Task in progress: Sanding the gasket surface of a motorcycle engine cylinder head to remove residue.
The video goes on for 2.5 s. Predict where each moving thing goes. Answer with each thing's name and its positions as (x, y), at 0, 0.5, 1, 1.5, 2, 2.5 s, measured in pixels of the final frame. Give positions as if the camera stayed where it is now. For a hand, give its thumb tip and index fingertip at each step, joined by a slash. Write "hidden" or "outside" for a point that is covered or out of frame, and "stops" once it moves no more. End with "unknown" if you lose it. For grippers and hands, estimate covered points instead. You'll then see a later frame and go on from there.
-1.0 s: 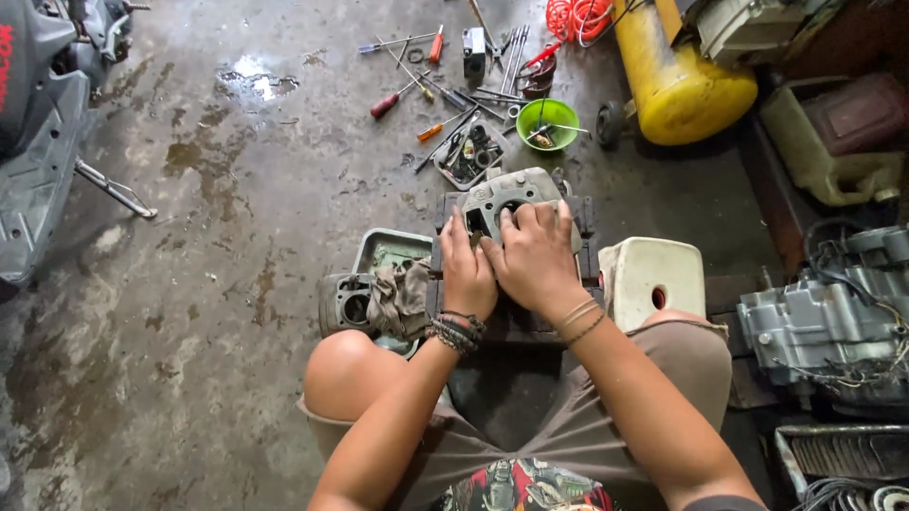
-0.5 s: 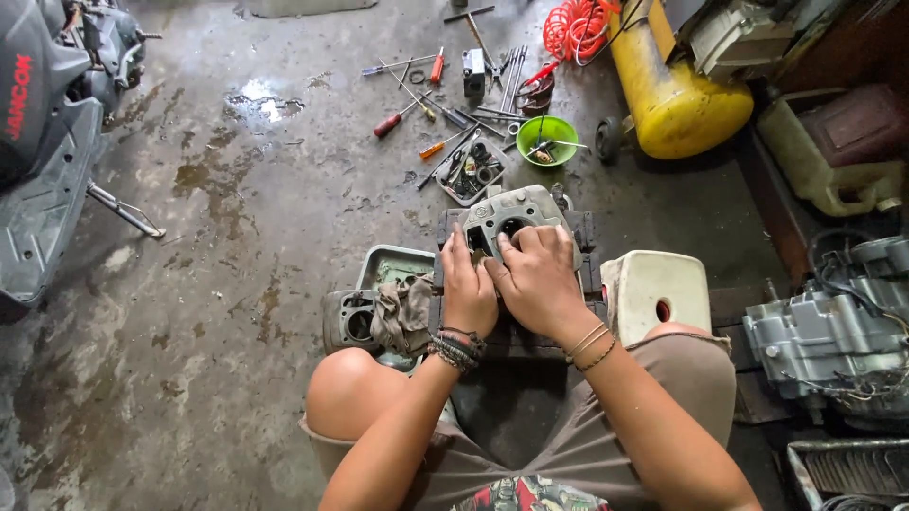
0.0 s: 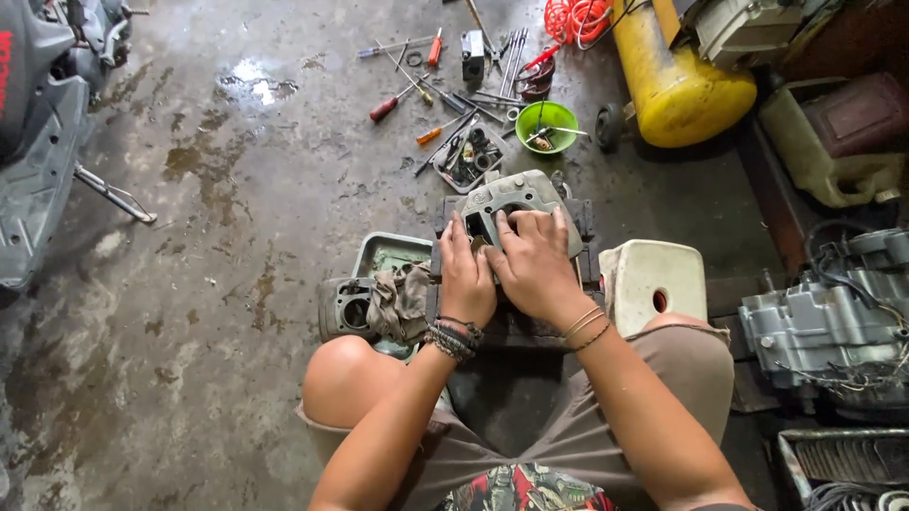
left hand: (481, 253)/(455, 213) (481, 253)/(453, 213) (480, 254)/(454, 215) (482, 252)/(455, 212) (481, 250)/(458, 214) (437, 288)/(445, 272)

